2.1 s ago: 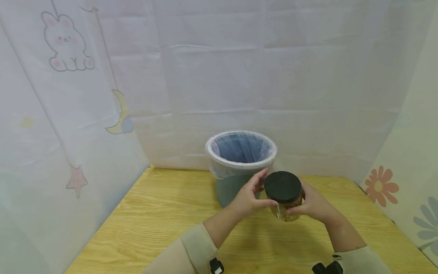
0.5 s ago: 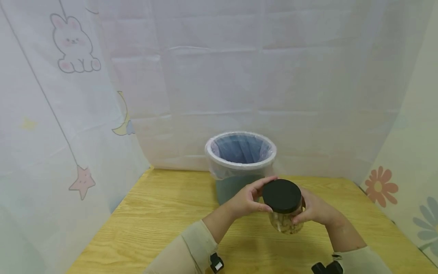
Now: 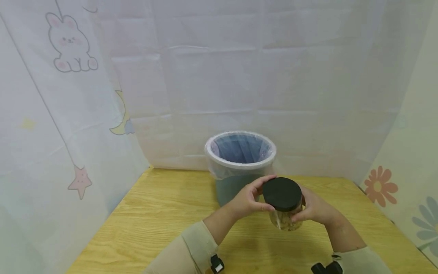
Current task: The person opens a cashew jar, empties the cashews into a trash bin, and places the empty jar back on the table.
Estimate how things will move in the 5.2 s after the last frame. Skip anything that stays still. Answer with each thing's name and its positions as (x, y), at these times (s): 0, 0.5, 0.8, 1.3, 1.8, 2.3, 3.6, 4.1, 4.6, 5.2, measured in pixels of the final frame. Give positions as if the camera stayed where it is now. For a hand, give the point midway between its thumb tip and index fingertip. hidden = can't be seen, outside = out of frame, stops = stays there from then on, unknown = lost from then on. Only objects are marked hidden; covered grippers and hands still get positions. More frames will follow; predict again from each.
clear jar of cashews: (285, 217) (285, 211) (285, 210) (285, 208) (287, 206) (288, 211) (284, 217) (284, 217) (285, 214) (285, 210)
black round jar lid: (282, 193) (282, 189) (282, 187) (282, 186) (284, 183) (284, 188) (279, 194) (279, 194) (282, 191) (282, 188)
right hand: (290, 203) (288, 198) (289, 197) (289, 194) (290, 191) (292, 198) (287, 203) (287, 203) (288, 200) (288, 197)

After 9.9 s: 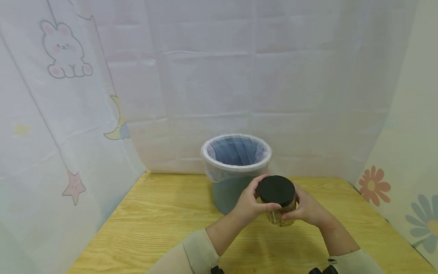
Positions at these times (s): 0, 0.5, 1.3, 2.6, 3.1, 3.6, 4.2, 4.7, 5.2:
left hand: (280, 190) (280, 188) (275, 188) (278, 191) (279, 192) (280, 188) (279, 187) (277, 184) (273, 184)

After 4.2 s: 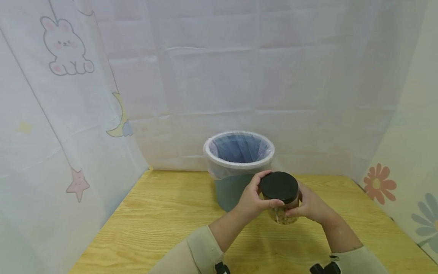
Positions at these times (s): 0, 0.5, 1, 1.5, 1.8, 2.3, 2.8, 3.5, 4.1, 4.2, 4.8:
clear jar of cashews: (283, 211) (283, 208) (284, 205) (286, 202) (287, 199) (291, 196) (296, 192) (299, 189) stops
black round jar lid: (279, 187) (277, 184) (274, 183) (269, 182) (263, 185) (247, 187) (238, 196) (225, 202) (224, 214) (223, 216) (221, 220)
left hand: (282, 186) (280, 183) (276, 182) (271, 181) (267, 183) (250, 186) (239, 194) (230, 201) (229, 213) (229, 216) (228, 220)
right hand: (287, 197) (287, 198) (287, 197) (288, 194) (290, 193) (295, 192) (300, 188) (303, 185) stops

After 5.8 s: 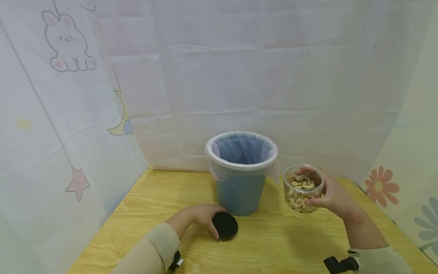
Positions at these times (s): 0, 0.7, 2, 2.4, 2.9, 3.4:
clear jar of cashews: (303, 190) (303, 188) (305, 186) (305, 187) (308, 185) (311, 180)
left hand: (228, 225) (226, 224) (204, 154) (223, 160) (232, 165) (233, 165)
right hand: (308, 184) (307, 183) (310, 183) (310, 182) (312, 181) (315, 175)

